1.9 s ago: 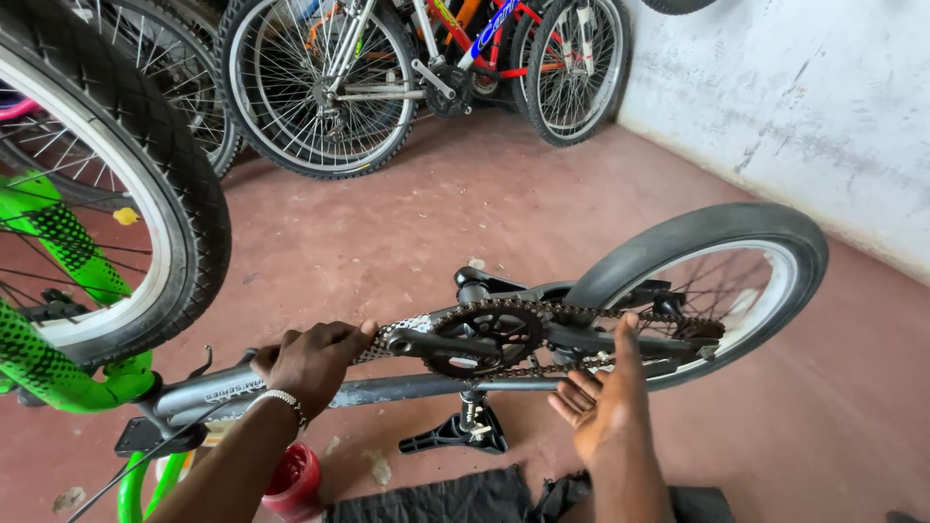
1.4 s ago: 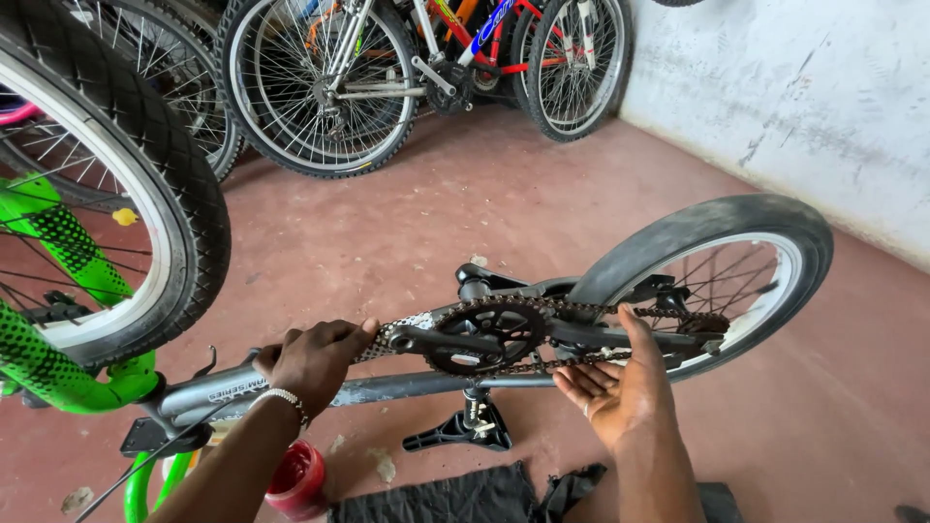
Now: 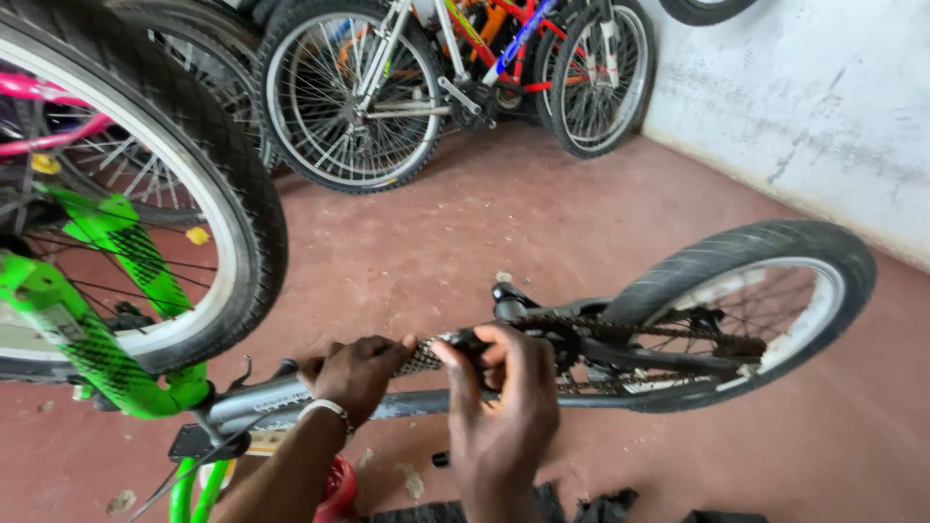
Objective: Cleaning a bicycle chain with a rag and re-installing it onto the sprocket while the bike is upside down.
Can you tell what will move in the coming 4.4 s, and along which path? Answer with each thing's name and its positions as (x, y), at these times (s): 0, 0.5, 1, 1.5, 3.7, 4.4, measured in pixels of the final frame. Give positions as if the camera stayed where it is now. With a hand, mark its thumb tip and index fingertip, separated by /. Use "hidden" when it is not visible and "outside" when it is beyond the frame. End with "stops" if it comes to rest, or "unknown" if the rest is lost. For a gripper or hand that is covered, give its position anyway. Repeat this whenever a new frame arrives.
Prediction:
black crank arms with chainring: (526, 349) (524, 354) (520, 362) (522, 365) (548, 376) (544, 350)
metal socket wrench: hidden hidden hidden outside hidden (599, 437)
left hand: (415, 338)/(406, 366) (403, 346)/(393, 370) (365, 371)/(353, 379) (371, 379)/(353, 369) outside (521, 351)/(519, 341)
right hand: (442, 350)/(473, 339) (630, 330)/(647, 340) (443, 455)/(432, 428) (603, 409)/(604, 379) outside (602, 437)/(602, 444)

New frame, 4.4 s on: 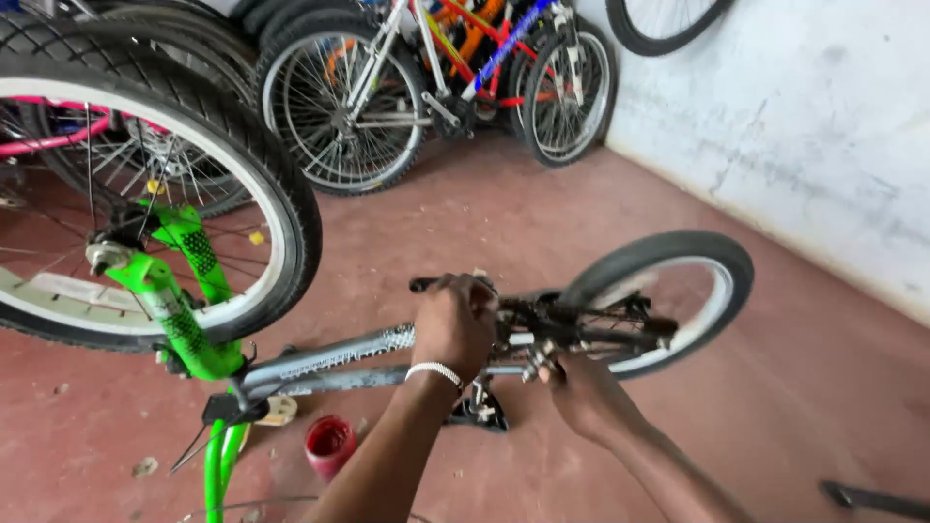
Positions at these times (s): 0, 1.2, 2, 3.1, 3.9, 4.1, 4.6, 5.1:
metal socket wrench: (541, 360) (547, 287) (496, 361) (504, 353) (504, 355) (500, 345) (503, 353) (496, 363)
left hand: (490, 309)/(489, 303) (511, 271)/(507, 268) (462, 323)/(467, 320) (495, 379)/(441, 309) (478, 333)/(453, 321) (485, 331)/(452, 322) (472, 316)/(451, 323) (469, 319)/(455, 323)
right hand: (546, 371)/(547, 378) (535, 293)/(528, 312) (517, 366)/(518, 379) (516, 337)/(525, 333) (531, 344)/(541, 339) (522, 342)/(544, 327) (512, 350)/(542, 330) (510, 358)/(542, 354)

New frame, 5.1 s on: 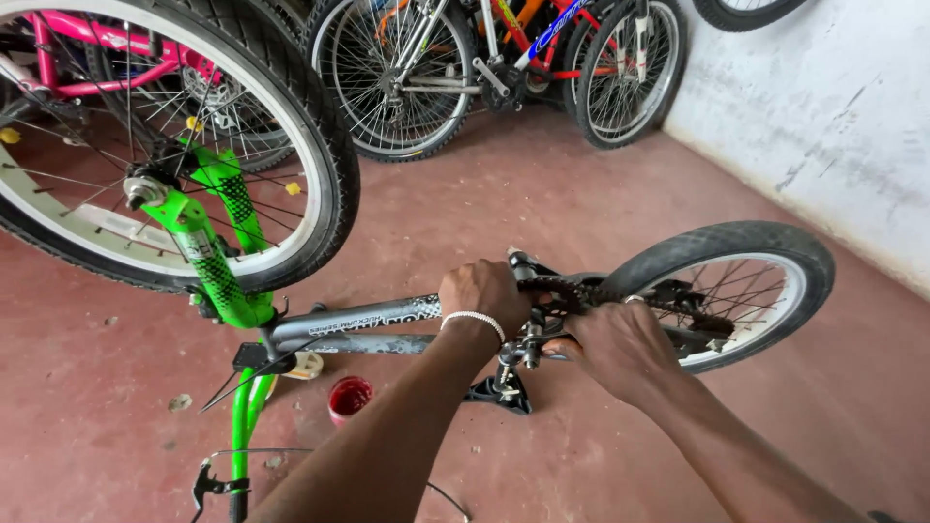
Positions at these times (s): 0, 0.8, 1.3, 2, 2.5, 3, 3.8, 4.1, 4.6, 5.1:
metal socket wrench: (543, 347) (549, 357) (510, 353) (525, 348) (500, 334) (497, 347) (505, 352) (501, 353) (509, 359) (514, 357)
left hand: (517, 297)/(500, 299) (551, 290)/(496, 323) (548, 322)/(500, 323) (556, 300)/(515, 308) (548, 328)/(498, 320) (538, 297)/(499, 338) (522, 287)/(498, 353) (521, 301)/(502, 358) (518, 296)/(512, 357) (515, 313)/(519, 351)
right hand: (555, 344)/(588, 344) (576, 338)/(556, 364) (519, 332)/(510, 334) (473, 320)/(457, 341) (469, 327)/(472, 348) (536, 324)/(529, 353) (532, 327)/(534, 358) (532, 321)/(533, 354) (528, 332)/(536, 368) (539, 318)/(535, 353)

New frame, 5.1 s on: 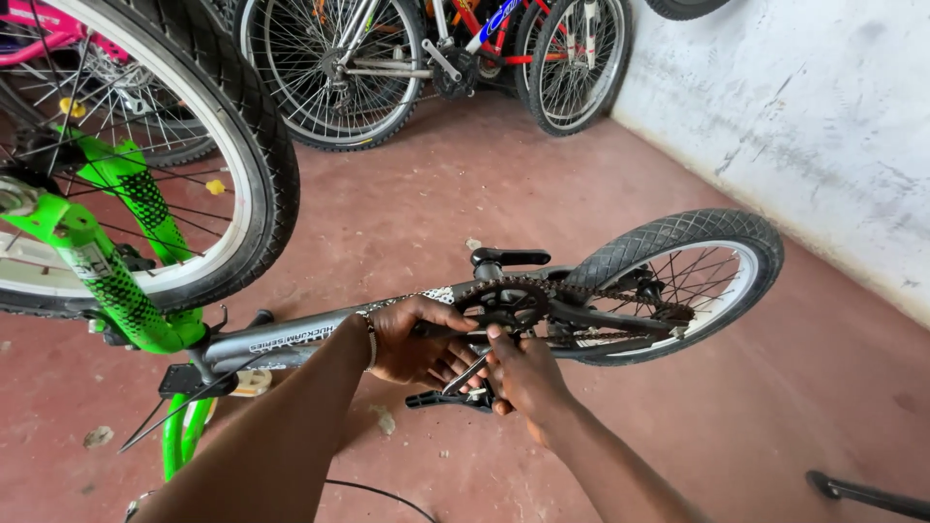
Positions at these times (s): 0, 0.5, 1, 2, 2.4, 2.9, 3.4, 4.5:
metal socket wrench: (471, 370) (478, 363) (483, 361) (481, 353) (474, 349) (471, 356) (494, 348) (507, 408)
left hand: (469, 324)/(475, 364) (456, 340)/(480, 365) (456, 335)/(494, 363) (451, 347)/(456, 349) (451, 354)/(461, 353) (455, 338)/(479, 358) (478, 349)/(472, 370) (488, 310)/(496, 292)
right hand: (495, 326)/(493, 363) (493, 323)/(494, 373) (491, 313)/(503, 347) (466, 318)/(459, 327) (460, 314)/(462, 328) (463, 310)/(462, 331) (471, 320)/(472, 321) (478, 337)/(485, 353)

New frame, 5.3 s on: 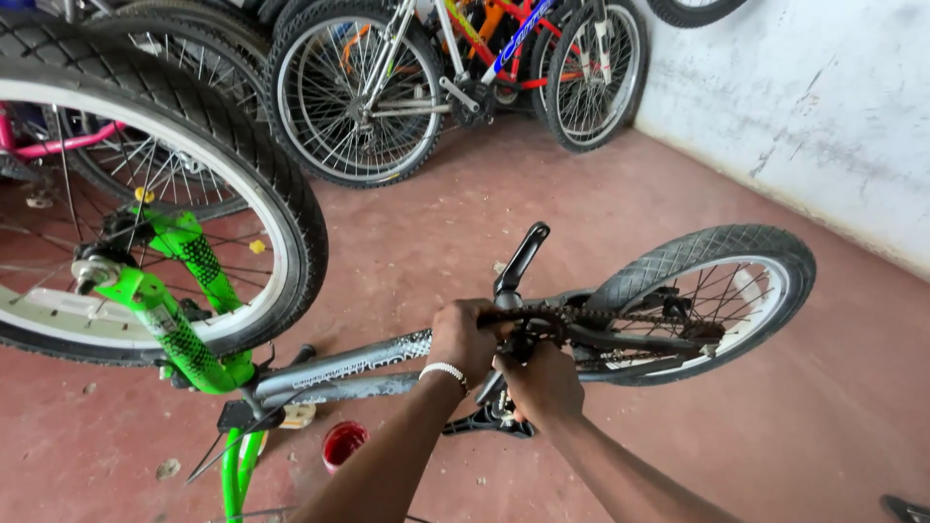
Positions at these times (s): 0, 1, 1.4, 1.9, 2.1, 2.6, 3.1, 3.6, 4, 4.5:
metal socket wrench: (494, 381) (495, 386) (494, 384) (493, 381) (494, 384) (494, 393) (533, 438) (513, 435) (515, 431) (500, 388)
left hand: (502, 330)/(509, 319) (505, 335)/(505, 325) (503, 333)/(505, 321) (500, 330)/(505, 319) (508, 331)/(504, 319) (511, 338)/(507, 328) (521, 327)/(517, 317) (529, 317)/(537, 307) (530, 320)/(529, 310) (510, 334)/(504, 324)
right hand: (500, 353)/(512, 379) (491, 363)/(515, 395) (492, 366)/(520, 389) (496, 359)/(519, 382) (492, 362)/(519, 384) (493, 371)/(515, 394) (503, 374)/(507, 373) (516, 365)/(512, 366) (509, 362)/(508, 364) (504, 360)/(517, 378)

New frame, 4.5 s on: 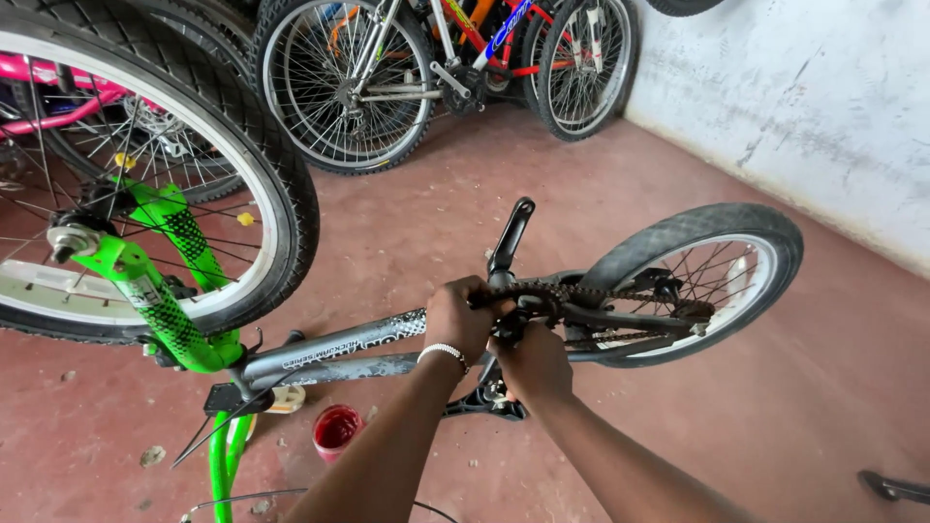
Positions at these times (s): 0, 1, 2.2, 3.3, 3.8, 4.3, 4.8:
metal socket wrench: (493, 366) (524, 415) (514, 419) (531, 420) (599, 389) (506, 411) (503, 424)
left hand: (502, 312)/(497, 302) (506, 305)/(510, 290) (502, 304)/(508, 292) (526, 298)/(503, 299) (410, 356)/(380, 311) (383, 339)/(382, 323) (375, 343)/(377, 330)
right hand: (497, 337)/(509, 356) (494, 336)/(503, 350) (494, 346)/(498, 357) (497, 347)/(518, 344) (533, 338)/(546, 324) (494, 333)/(501, 349) (486, 340)/(493, 359)

